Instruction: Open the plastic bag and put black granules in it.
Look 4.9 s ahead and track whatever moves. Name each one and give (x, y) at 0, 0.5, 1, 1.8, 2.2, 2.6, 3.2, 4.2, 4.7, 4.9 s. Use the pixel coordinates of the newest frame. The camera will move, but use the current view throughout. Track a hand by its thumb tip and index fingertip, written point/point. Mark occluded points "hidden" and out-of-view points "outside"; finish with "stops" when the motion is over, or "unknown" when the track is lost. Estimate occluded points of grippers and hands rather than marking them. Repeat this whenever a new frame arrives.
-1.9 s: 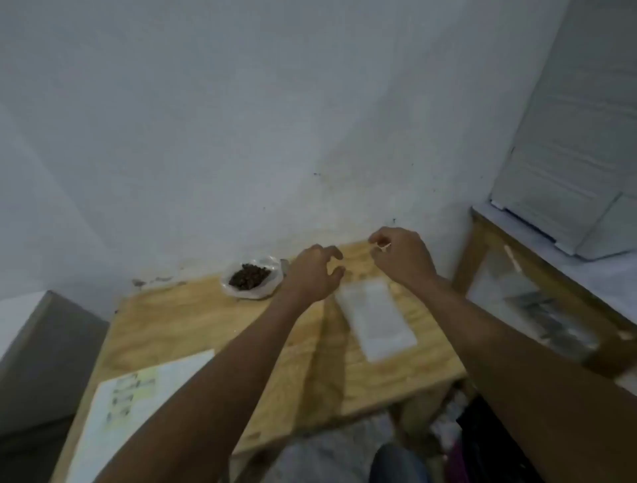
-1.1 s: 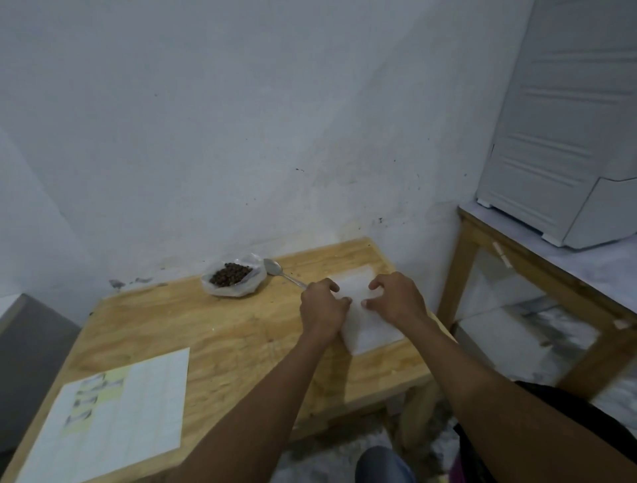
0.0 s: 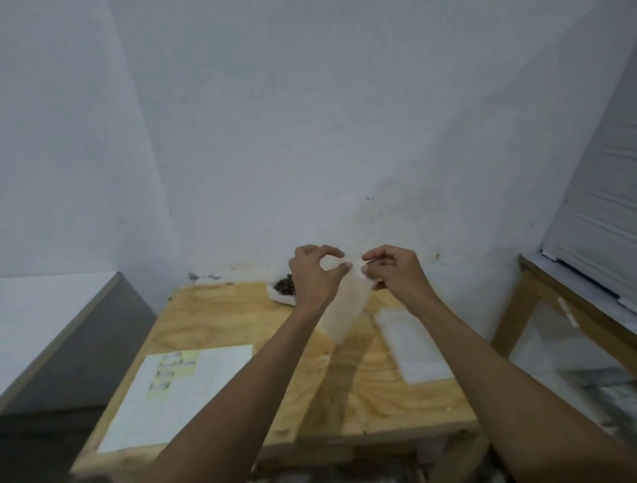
clear zip plastic bag: (345, 299) (316, 283) (315, 285) (311, 296) (316, 300) (304, 285) (289, 287) (270, 293) stops
metal spoon: (342, 292) (342, 292) (342, 292) (342, 292) (342, 292) (342, 292) (342, 292) (337, 293) (341, 280) (322, 268)
left hand: (349, 263)/(345, 258) (321, 260)/(318, 257) (314, 267)/(318, 258) (305, 279)/(316, 268) (304, 280)/(312, 270) (323, 286)/(312, 264) (323, 293)/(291, 246) (298, 298)/(270, 266) stops
right hand: (366, 270)/(366, 263) (325, 273)/(326, 258) (323, 264)/(324, 252) (325, 272)/(314, 266) (335, 269)/(322, 261) (328, 263)/(320, 253) (315, 265)/(309, 256) (349, 298)/(341, 294) (349, 284)/(345, 279) (336, 273)/(327, 266)

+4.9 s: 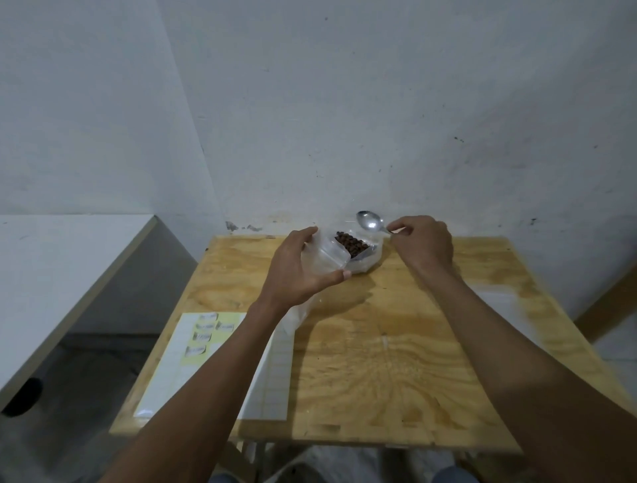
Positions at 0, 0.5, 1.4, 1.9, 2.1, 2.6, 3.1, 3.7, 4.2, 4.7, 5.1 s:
clear zip plastic bag: (318, 264) (326, 262) (327, 257) (322, 257) (324, 256) (328, 257) (324, 257) (326, 250) (327, 253) (324, 254) (319, 255)
metal spoon: (384, 229) (362, 245) (363, 233) (365, 225) (369, 236) (360, 247) (366, 230) (368, 221) (360, 248) (358, 247) (369, 236)
right hand: (401, 237)/(390, 227) (372, 251)/(362, 251) (377, 236)/(368, 237) (381, 228)/(370, 229) (383, 240)/(377, 241) (367, 253)/(363, 252) (379, 239)/(377, 239) (381, 230)/(370, 225) (369, 255)/(364, 256) (368, 254)/(365, 252) (380, 244)/(380, 244)

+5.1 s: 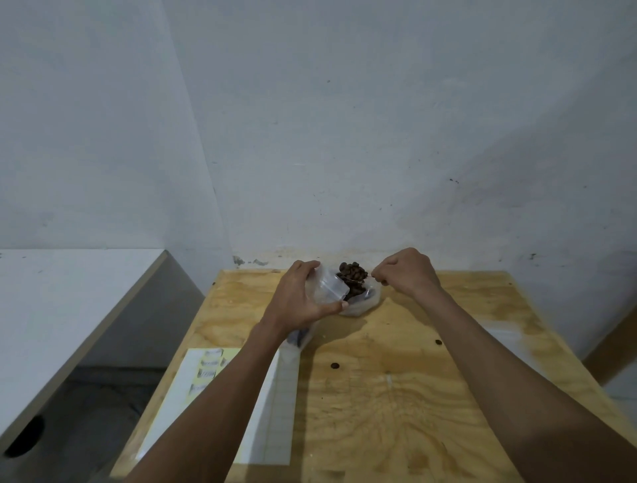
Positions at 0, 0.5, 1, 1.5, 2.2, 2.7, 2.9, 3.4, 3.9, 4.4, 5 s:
clear zip plastic bag: (322, 291) (332, 290) (323, 286) (325, 281) (325, 277) (347, 266) (360, 256) (363, 266) (356, 270) (361, 280) (370, 329)
metal spoon: (369, 276) (366, 277) (386, 263) (369, 278) (389, 313) stops
left hand: (346, 302)/(319, 264) (360, 295)/(327, 257) (351, 288)/(318, 248) (353, 277)/(318, 241) (342, 237)/(319, 224) (329, 214)/(318, 194) (340, 214)/(334, 197) (351, 218)/(351, 213) (341, 227)/(345, 214) (355, 237)/(354, 225) (336, 278)/(350, 265)
right hand: (382, 281)/(382, 279) (381, 276)/(371, 275) (399, 264)/(390, 265) (380, 282)/(372, 283) (359, 238)/(354, 231) (380, 235)/(363, 222) (372, 210)/(375, 209) (369, 213)/(367, 206) (373, 225)/(373, 211) (375, 235)/(374, 226) (383, 274)/(375, 262)

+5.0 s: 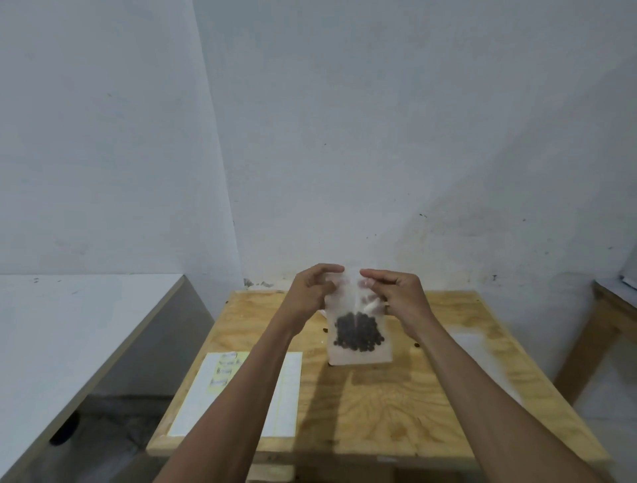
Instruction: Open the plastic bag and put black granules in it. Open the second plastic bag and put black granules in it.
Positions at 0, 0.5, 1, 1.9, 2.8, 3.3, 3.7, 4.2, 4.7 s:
clear zip plastic bag: (357, 319) (371, 398) (374, 402) (371, 396) stops
clear zip plastic bag: (483, 364) (483, 364) (483, 364) (467, 372) (396, 309) (360, 300) (355, 299) (355, 305) (353, 309)
left hand: (332, 286)/(342, 276) (353, 366)/(350, 353) (371, 361)/(364, 356) (457, 351)/(443, 338) (380, 288)/(392, 279) (358, 277)/(349, 278) (342, 283)/(343, 277) (343, 284)/(345, 275) (341, 286)/(349, 277)
right hand: (368, 282)/(361, 272) (371, 372)/(369, 348) (379, 358)/(379, 347) (472, 353)/(481, 345) (414, 277)/(411, 268) (361, 293)/(369, 275) (357, 291)/(353, 284) (354, 284)/(351, 275) (375, 283)/(364, 272)

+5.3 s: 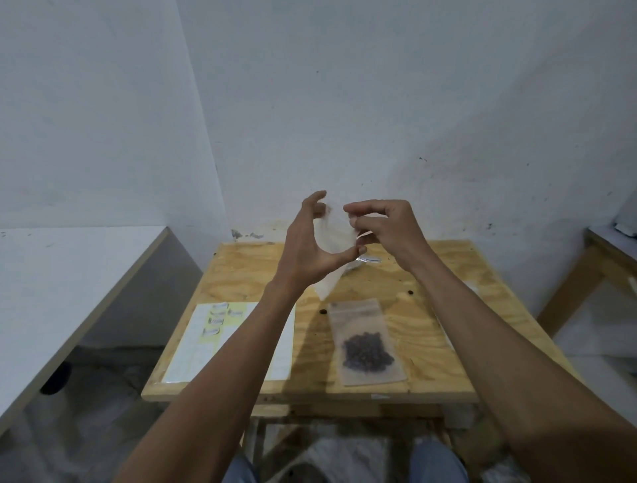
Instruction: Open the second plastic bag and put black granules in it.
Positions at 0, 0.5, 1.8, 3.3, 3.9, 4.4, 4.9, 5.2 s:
clear zip plastic bag: (334, 244) (325, 248) (303, 261) (324, 253) (318, 248) (320, 255) (315, 256) (317, 259)
metal spoon: (366, 259) (366, 259) (339, 251) (356, 238) (358, 235) (342, 249) (344, 248) (350, 235)
left hand: (364, 249)/(327, 197) (356, 248)/(320, 208) (331, 266)/(300, 228) (344, 260)/(316, 227) (338, 260)/(314, 219) (344, 261)/(317, 228) (336, 265)/(311, 231) (337, 269)/(312, 234)
right hand: (356, 224)/(347, 211) (351, 218)/(344, 213) (354, 253)/(345, 252) (364, 238)/(359, 240) (374, 239)/(364, 236) (348, 255)/(343, 259) (350, 249)/(345, 251) (361, 239)/(355, 239)

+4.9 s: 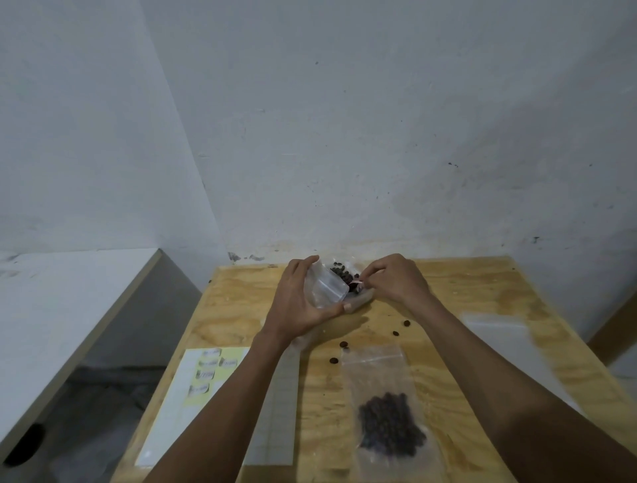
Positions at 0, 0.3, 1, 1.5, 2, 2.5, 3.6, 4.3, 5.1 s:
clear zip plastic bag: (322, 292) (325, 294) (323, 284) (323, 285) (321, 289) (318, 289) (309, 285) (307, 274) (344, 279)
metal spoon: (357, 281) (364, 268) (367, 249) (357, 276) (352, 277) (362, 270) (365, 267) (355, 291) hidden
left hand: (348, 304)/(317, 258) (349, 309)/(318, 262) (350, 294)/(313, 245) (353, 287)/(320, 248) (349, 277)/(318, 245) (344, 299)/(310, 255) (339, 276)/(291, 239) (338, 270)/(291, 232) (339, 228)/(335, 222)
right hand: (365, 279)/(358, 281) (379, 269)/(371, 269) (388, 255)/(379, 253) (372, 279)/(366, 278) (365, 282)/(365, 288) (378, 273)/(383, 279) (389, 271)/(378, 267) (318, 254)/(317, 247) (357, 227)/(354, 219)

